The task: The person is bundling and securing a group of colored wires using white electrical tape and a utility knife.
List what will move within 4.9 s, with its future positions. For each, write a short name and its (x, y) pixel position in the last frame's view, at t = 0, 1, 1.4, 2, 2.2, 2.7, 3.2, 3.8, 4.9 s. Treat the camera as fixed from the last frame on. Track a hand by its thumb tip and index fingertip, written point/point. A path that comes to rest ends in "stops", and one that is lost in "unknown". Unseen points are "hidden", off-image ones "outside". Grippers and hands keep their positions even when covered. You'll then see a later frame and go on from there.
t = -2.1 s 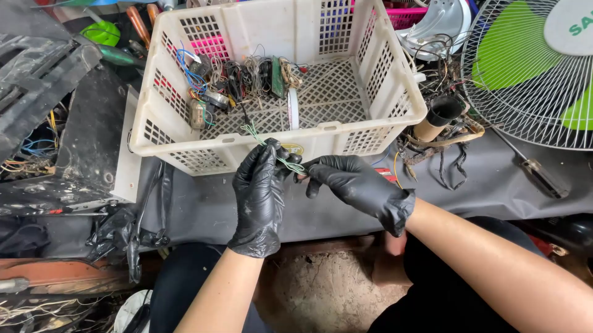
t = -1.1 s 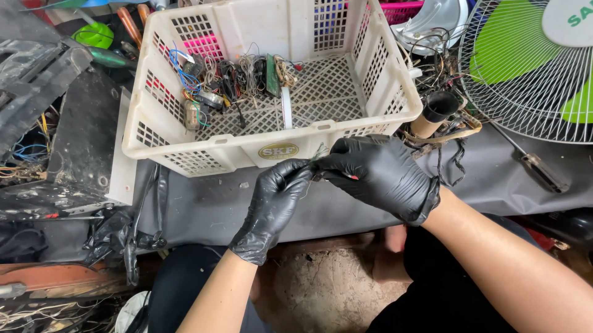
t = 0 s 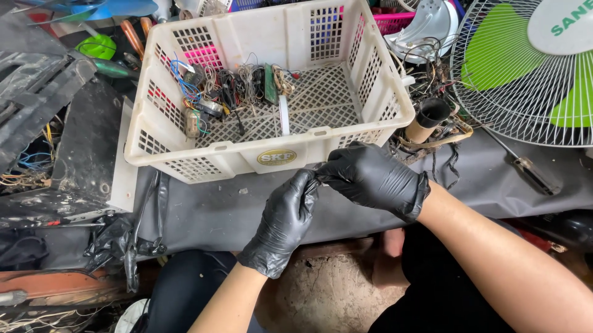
green and white wire bundle: (316, 173) (319, 175) (313, 170) (303, 177) (301, 168) (274, 162) (235, 138) (239, 133) (247, 133)
roll of white tape: (284, 115) (284, 115) (284, 115) (284, 115) (284, 115) (284, 115) (284, 115) (277, 108) (298, 110)
left hand: (310, 188)/(316, 184) (307, 188)/(301, 190) (301, 184)/(300, 189) (298, 179)/(305, 183) (297, 177)/(300, 187) (266, 163)/(278, 169) (237, 149)/(247, 158) (251, 147)/(249, 138) (251, 149)/(245, 137)
right hand: (323, 179)/(323, 180) (331, 169)/(332, 175) (330, 157)/(332, 163) (313, 174)/(308, 173) (313, 165)/(305, 165) (282, 143)/(268, 140) (292, 121)/(272, 121) (290, 123)/(281, 126) (321, 119)/(311, 131)

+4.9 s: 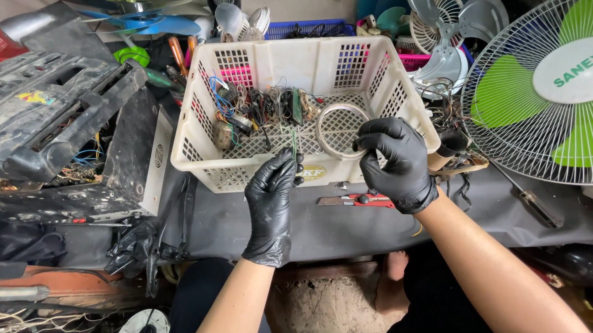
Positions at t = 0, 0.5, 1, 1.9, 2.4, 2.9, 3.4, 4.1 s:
green and white wire bundle: (294, 148) (299, 156) (305, 160) (321, 162) (317, 171) (322, 178) (330, 182) (326, 165)
roll of white tape: (344, 130) (324, 135) (319, 141) (321, 141) (318, 144) (318, 145) (325, 148) (322, 142)
left hand: (296, 162)/(291, 151) (300, 163)/(292, 152) (306, 174)/(294, 163) (318, 175)/(310, 164) (316, 176)/(310, 169) (320, 179)/(316, 167) (327, 186)/(320, 172) (320, 178)/(306, 172)
right hand: (369, 140)/(360, 150) (329, 155)/(335, 153) (320, 158)/(334, 163) (322, 159)/(338, 163) (320, 163)/(334, 166) (323, 170)/(335, 165) (331, 179)/(345, 166) (323, 167)/(337, 164)

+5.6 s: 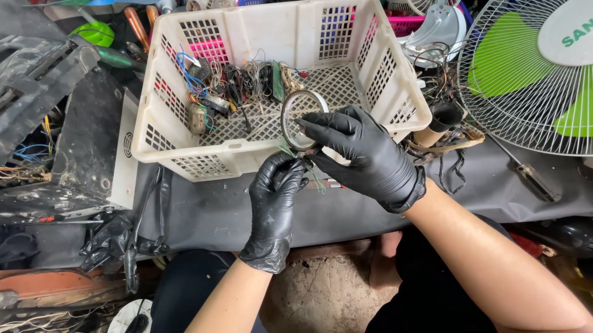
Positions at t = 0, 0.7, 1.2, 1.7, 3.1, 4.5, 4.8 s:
green and white wire bundle: (302, 164) (291, 151) (293, 151) (299, 151) (299, 150) (291, 151) (290, 152)
roll of white tape: (304, 119) (294, 104) (287, 102) stops
red utility knife: (335, 184) (335, 184) (335, 184) (335, 184) (407, 151) (301, 119) (298, 120)
right hand: (308, 145)/(297, 126) (301, 137)/(273, 112) (299, 129)/(274, 108) (348, 165)/(352, 169) (388, 163)/(381, 149) (290, 134)/(297, 135) (291, 132)/(296, 129)

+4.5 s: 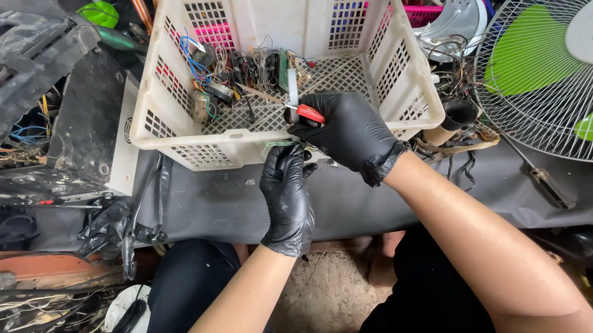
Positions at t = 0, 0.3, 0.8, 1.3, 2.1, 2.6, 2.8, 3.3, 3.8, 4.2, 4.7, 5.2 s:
green and white wire bundle: (294, 144) (293, 145) (301, 146) (299, 146) (299, 148) (296, 157) (299, 157) (303, 166) (311, 164) (318, 141) (298, 152) (289, 156)
roll of white tape: (293, 93) (293, 95) (291, 102) (290, 100) (291, 99) (279, 79) stops
red utility knife: (304, 111) (301, 112) (368, 142) (356, 140) (352, 140) (379, 147) (362, 179) (354, 184) stops
left hand: (302, 148)/(297, 148) (303, 148)/(296, 148) (303, 149)/(296, 150) (296, 155)/(295, 152) (297, 154)/(297, 154) (293, 163)/(295, 161) (301, 158)/(291, 156) (305, 164)/(293, 160) (322, 168)/(309, 161) (313, 170)/(298, 159) (309, 165)/(272, 142) (291, 162)/(256, 138)
right hand: (292, 127)/(300, 128) (294, 125)/(299, 121) (359, 146)/(366, 148) (342, 142)/(377, 153) (338, 141)/(378, 151) (364, 148)/(387, 165) (352, 181)/(374, 185) (337, 139)/(331, 158) (326, 167)/(321, 159) (336, 146)/(329, 146) (322, 157)/(315, 147) (313, 165)/(307, 171)

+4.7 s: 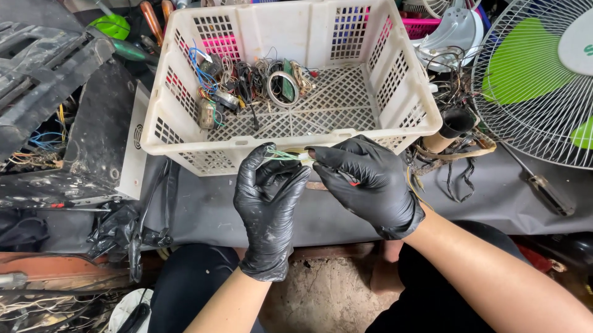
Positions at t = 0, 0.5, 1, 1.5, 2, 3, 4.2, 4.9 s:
green and white wire bundle: (301, 157) (293, 162) (297, 170) (299, 158) (298, 156) (312, 115) hidden hidden
roll of white tape: (283, 89) (283, 89) (283, 89) (283, 89) (283, 89) (283, 89) (290, 91) (325, 124)
left hand: (311, 170)/(276, 149) (294, 167)/(262, 144) (292, 165)/(251, 135) (298, 162)/(264, 133) (286, 159)/(268, 136) (317, 175)/(310, 176) (359, 215)/(355, 207) (354, 203)/(364, 173)
right hand: (324, 163)/(317, 153) (315, 170)/(309, 175) (304, 179)/(301, 171) (313, 164)/(307, 158) (317, 163)/(309, 155) (329, 123)/(329, 134) (278, 80)/(288, 78) (324, 99)/(320, 105)

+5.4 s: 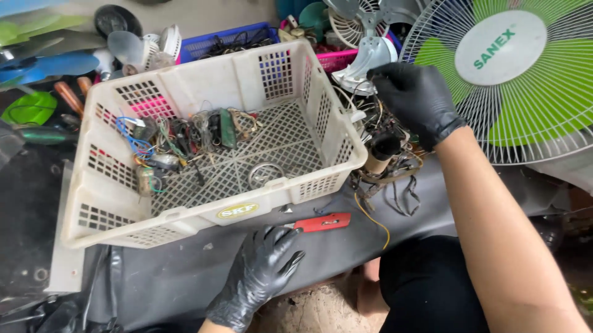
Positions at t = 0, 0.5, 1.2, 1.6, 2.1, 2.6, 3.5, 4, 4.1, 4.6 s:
tangled wire harness with beige sleeve: (385, 130) (378, 117) (380, 113) (377, 113) (371, 115) (366, 116) (380, 110) (381, 117) stops
left hand: (300, 250)/(298, 230) (302, 263)/(303, 257) (297, 272)/(295, 274) (298, 271)/(297, 268) (299, 270)/(300, 264) (300, 270)/(301, 266) (305, 267)/(306, 263) stops
right hand: (375, 79)/(371, 75) (384, 95)/(374, 87) (385, 77)/(379, 65) (393, 77)/(392, 61) (359, 101)/(361, 115) (352, 115)/(349, 100) (363, 95)/(357, 91) (372, 171)/(376, 141) (378, 179)/(372, 171) (385, 146)/(374, 129)

